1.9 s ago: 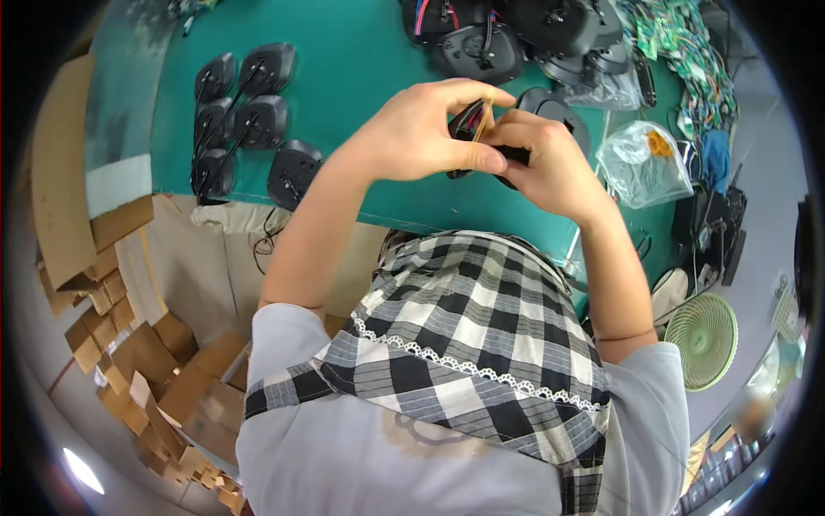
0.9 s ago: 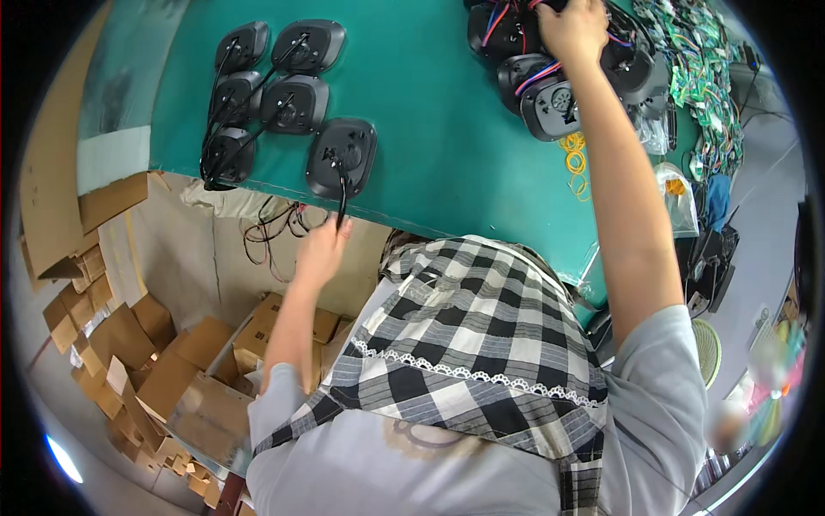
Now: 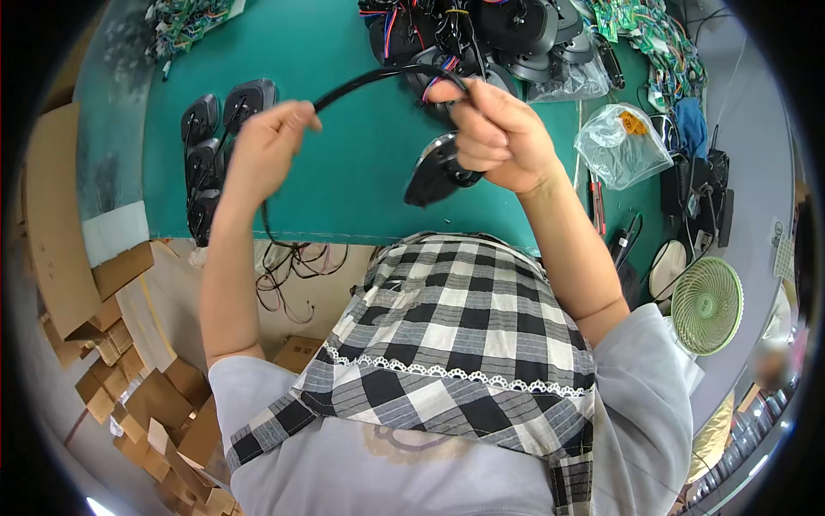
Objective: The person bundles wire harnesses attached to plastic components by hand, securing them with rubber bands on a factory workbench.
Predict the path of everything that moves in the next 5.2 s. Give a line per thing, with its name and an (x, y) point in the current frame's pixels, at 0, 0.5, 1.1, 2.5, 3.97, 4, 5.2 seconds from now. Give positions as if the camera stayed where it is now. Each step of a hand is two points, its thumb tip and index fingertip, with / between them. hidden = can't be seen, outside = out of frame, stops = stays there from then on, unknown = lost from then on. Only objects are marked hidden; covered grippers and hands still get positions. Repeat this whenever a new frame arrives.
black plastic component with wire harness: (441, 170) (528, 127) (463, 193) (438, 197) (425, 178) (424, 179) (493, 207)
yellow rubber band: hidden hidden (524, 155) (524, 155) (524, 155) (524, 155) (506, 159)
left hand: (306, 109)/(311, 132) (411, 302)/(425, 276) (429, 168)/(421, 161) (352, 150)/(353, 147) (478, 193)/(461, 169) (480, 200)/(462, 176) (497, 150)/(488, 145)
right hand: (485, 82)/(437, 89) (439, 66)/(436, 16) (457, 102)/(444, 84) (432, 150)/(393, 207) (464, 190)/(450, 159) (465, 195)/(450, 164) (543, 198)/(537, 190)

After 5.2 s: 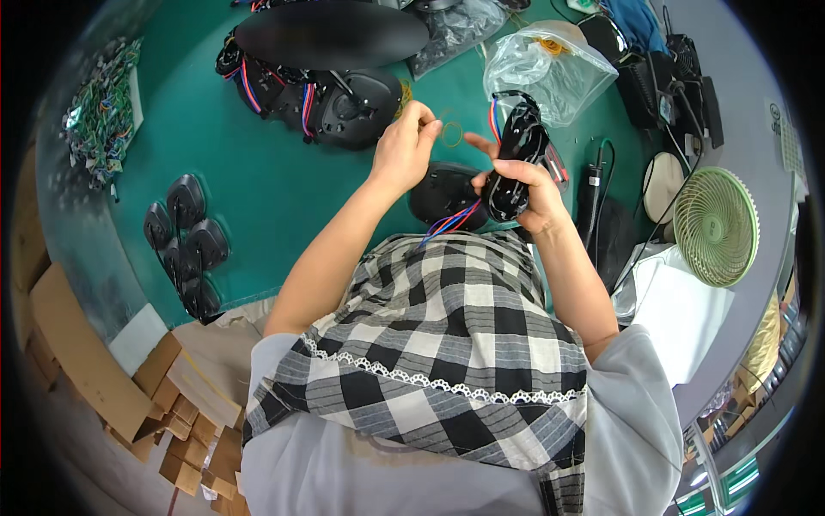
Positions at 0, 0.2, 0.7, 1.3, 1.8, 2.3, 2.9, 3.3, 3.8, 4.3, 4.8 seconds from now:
black plastic component with wire harness: (446, 196) (432, 189) (409, 211) (406, 204) (385, 232) (396, 207) (374, 176) (339, 167) (415, 15) (409, 5) (304, 62)
black plastic component with wire harness: (186, 200) (186, 200) (186, 200) (186, 200) (186, 200) (186, 200) (186, 200) (186, 200) (193, 184) (175, 249) (395, 185)
yellow rubber band: (450, 133) (434, 124) (366, 177) (374, 195) (356, 198) (368, 152) (356, 176) (315, 163) outside hidden hidden
left hand: (438, 126)/(428, 125) (430, 132)/(419, 134) (307, 119)/(332, 93) (303, 232)/(329, 238) (286, 170)/(359, 115) (288, 193)/(324, 166) (304, 157)/(323, 112) (323, 163)/(316, 120) (190, 247)/(176, 244) (141, 278)/(135, 272) (147, 335)/(151, 337)
right hand: (500, 163)/(492, 155) (462, 163)/(453, 143) (428, 182)/(429, 174) (426, 143)/(420, 149) (397, 172)/(382, 162) (411, 139)/(402, 129) (389, 183)/(366, 162) (369, 174)/(361, 167) outside outside (305, 169)/(315, 179)

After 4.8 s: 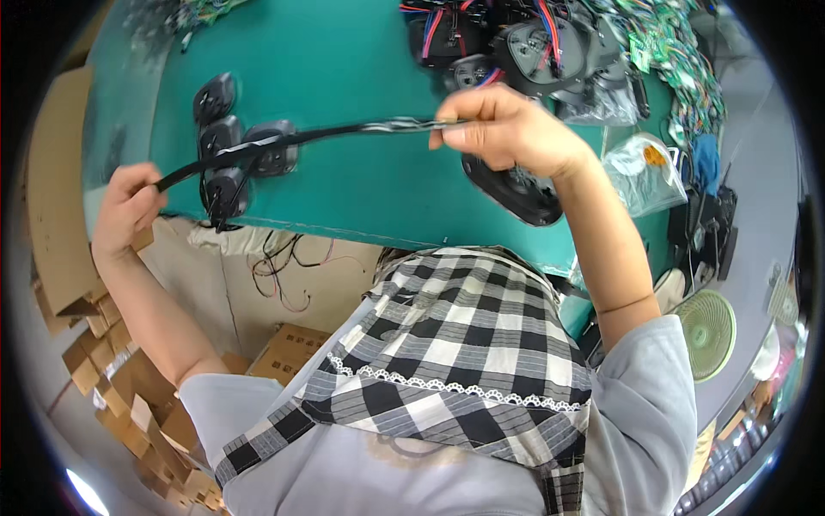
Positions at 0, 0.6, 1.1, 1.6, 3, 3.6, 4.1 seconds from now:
black plastic component with wire harness: (514, 191) (469, 181) (499, 158) (532, 186) (466, 220) (453, 214) (481, 222)
left hand: (153, 192)/(154, 198) (442, 165)/(429, 162) (437, 210)/(437, 187) (429, 224)/(418, 214) (417, 150)/(408, 174) (438, 140)/(456, 159) (482, 185)/(487, 187)
right hand: (443, 132)/(438, 146) (553, 100)/(497, 75) (459, 155)/(426, 201) (423, 188)/(413, 181) (539, 156)/(471, 121) (553, 175)/(462, 163) (499, 176)/(493, 166)

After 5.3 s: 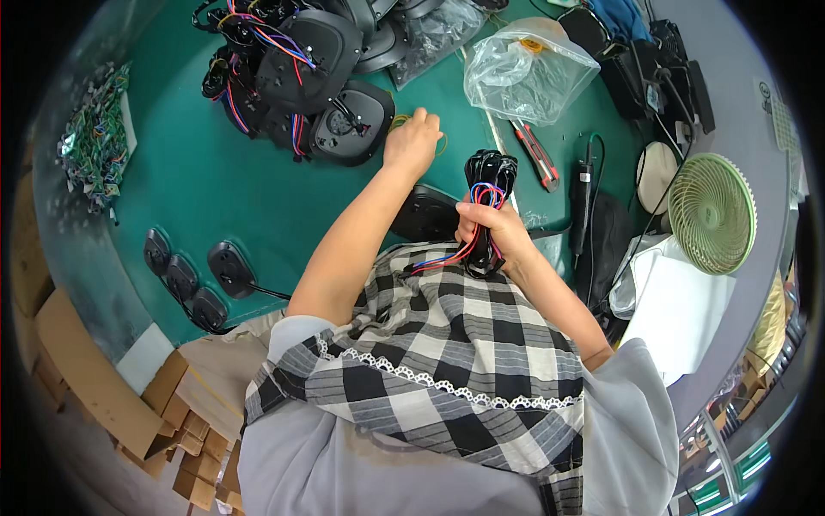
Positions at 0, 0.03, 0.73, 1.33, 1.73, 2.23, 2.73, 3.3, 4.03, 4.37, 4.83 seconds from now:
black plastic component with wire harness: (427, 214) (427, 213) (421, 217) (424, 211) (426, 208) (419, 254) (440, 210) (471, 142) outside outside outside
black plastic component with wire harness: (231, 270) (231, 270) (231, 270) (231, 270) (231, 270) (231, 270) (231, 270) (231, 270) (239, 268) (273, 291) (379, 261)
yellow rubber band: (440, 143) (439, 144) (419, 173) (411, 215) (406, 240) (385, 230) (388, 196) hidden hidden hidden hidden
left hand: (440, 136)/(429, 128) (437, 137)/(427, 130) (413, 173)/(407, 172) (447, 216)/(457, 194) (372, 267)/(379, 291) (327, 231)/(382, 177) (318, 242)/(359, 235) (395, 212)/(382, 190) (297, 302)/(304, 295) (269, 320)/(268, 317) (257, 231)/(267, 233)
right hand: (460, 208)/(467, 208) (461, 206)/(467, 206) (431, 178)/(428, 177) (418, 235)/(409, 223) (443, 206)/(439, 203) (434, 204)/(418, 185) (438, 160)/(429, 155) (399, 216)/(396, 204) outside (234, 184)/(206, 161) (326, 172)/(304, 208)

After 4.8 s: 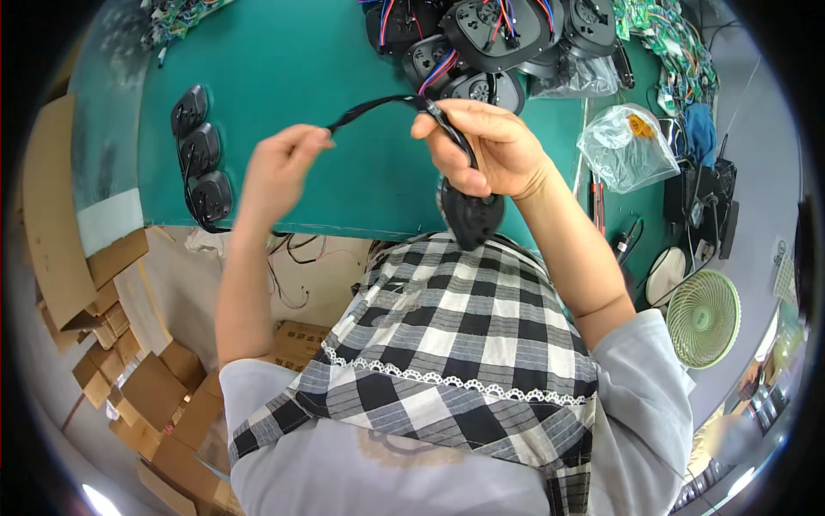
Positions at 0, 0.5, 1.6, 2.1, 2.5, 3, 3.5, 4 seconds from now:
black plastic component with wire harness: (469, 213) (480, 136) (490, 215) (449, 198) (447, 208) (451, 188) (424, 221) (494, 151)
left hand: (321, 133)/(324, 143) (433, 241)/(431, 218) (323, 159)/(326, 173) (397, 218)/(391, 197) (320, 91)/(312, 98) (366, 178)/(356, 166) (353, 96)/(331, 111) (424, 250)/(402, 235)
right hand: (453, 108)/(408, 128) (449, 68)/(441, 31) (467, 132)/(430, 171) (426, 111)/(430, 75) (471, 128)/(406, 181) (492, 110)/(479, 101) (505, 146)/(393, 159) (407, 144)/(413, 100)

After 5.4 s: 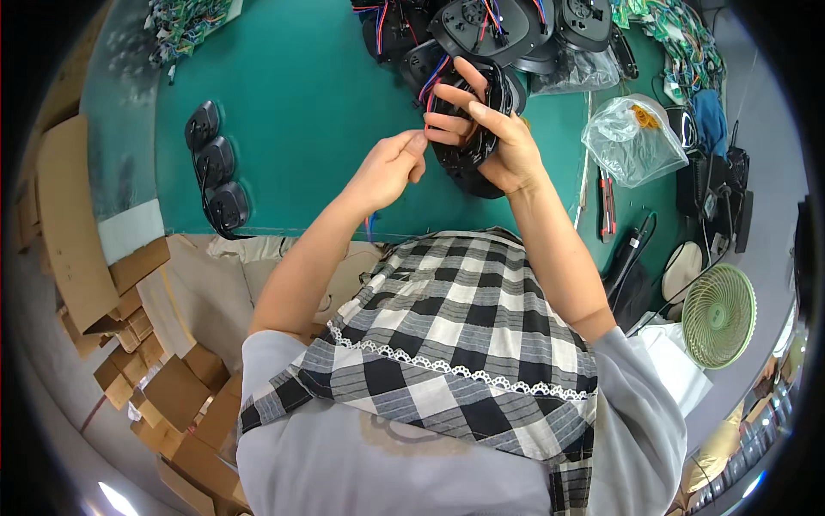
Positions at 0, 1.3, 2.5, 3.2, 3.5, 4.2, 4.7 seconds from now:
black plastic component with wire harness: (480, 175) (474, 203) (485, 205) (499, 207) (488, 201) (479, 203) (501, 211)
yellow rubber band: hidden hidden (518, 125) (498, 133) (506, 145) (486, 161) (488, 158)
left hand: (426, 142)/(431, 145) (455, 170)/(452, 146) (507, 211)/(502, 185) (488, 150)/(482, 146) (497, 157)/(491, 163) (449, 129)/(464, 137) (504, 137)/(510, 139)
right hand: (474, 104)/(460, 66) (489, 151)/(475, 135) (516, 233)/(512, 208) (546, 195)/(547, 185) (520, 187)/(519, 169) (508, 195)/(508, 174) (491, 198)/(492, 193)

